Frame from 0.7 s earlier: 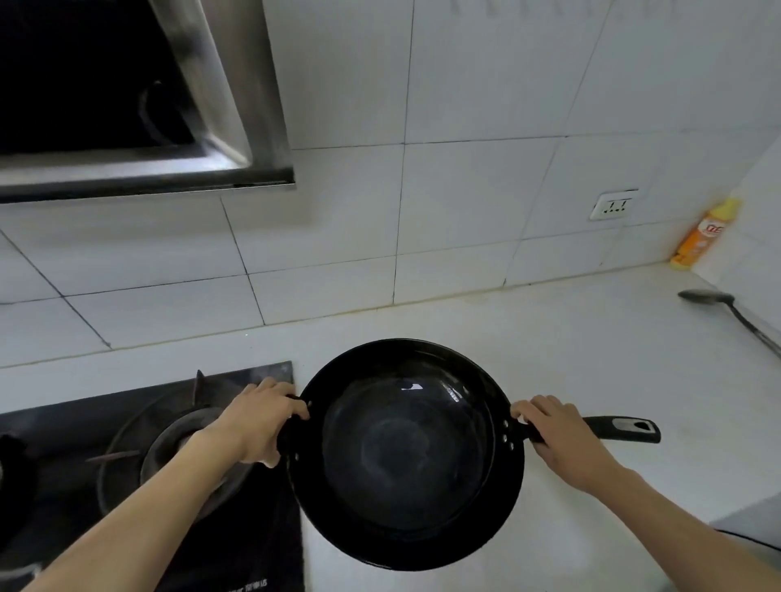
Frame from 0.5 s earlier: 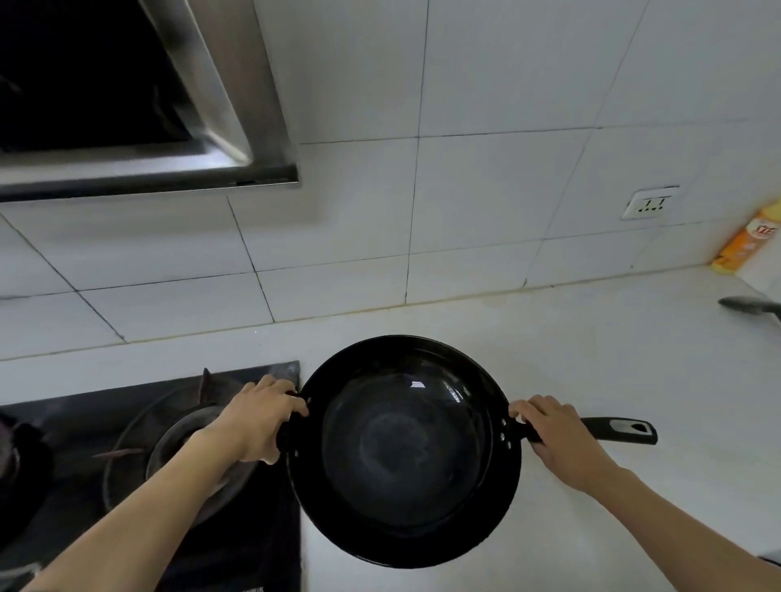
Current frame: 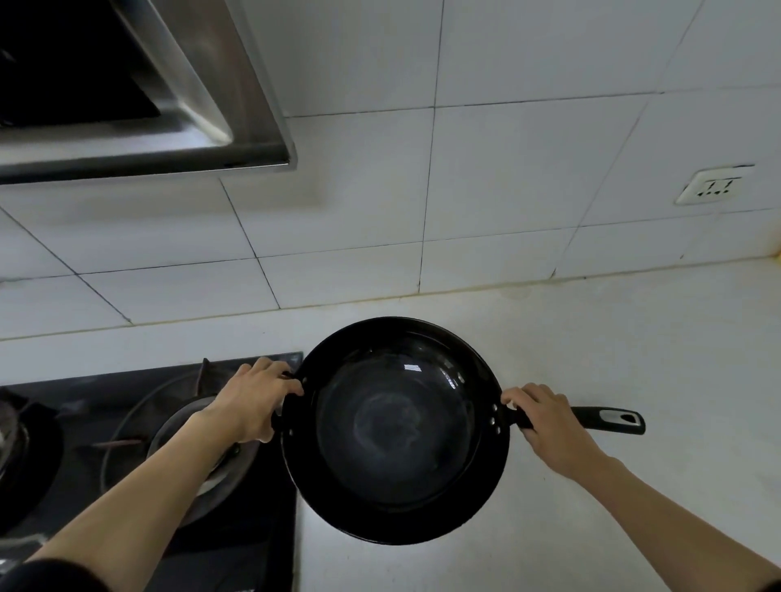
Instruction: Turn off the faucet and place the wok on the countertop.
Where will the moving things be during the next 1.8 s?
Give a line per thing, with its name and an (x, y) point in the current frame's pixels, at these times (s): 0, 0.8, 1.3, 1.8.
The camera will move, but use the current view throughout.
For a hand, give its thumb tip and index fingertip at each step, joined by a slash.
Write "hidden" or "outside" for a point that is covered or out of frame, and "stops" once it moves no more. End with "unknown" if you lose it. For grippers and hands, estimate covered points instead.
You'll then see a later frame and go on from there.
black wok with long handle: (395, 430) (393, 430) (397, 429) (417, 435)
left hand: (271, 434)/(305, 391) (290, 432)/(320, 397) (392, 507)/(382, 483) (380, 547)/(379, 517)
right hand: (525, 428)/(503, 406) (535, 444)/(514, 417) (525, 511)/(521, 490) outside/(461, 569)

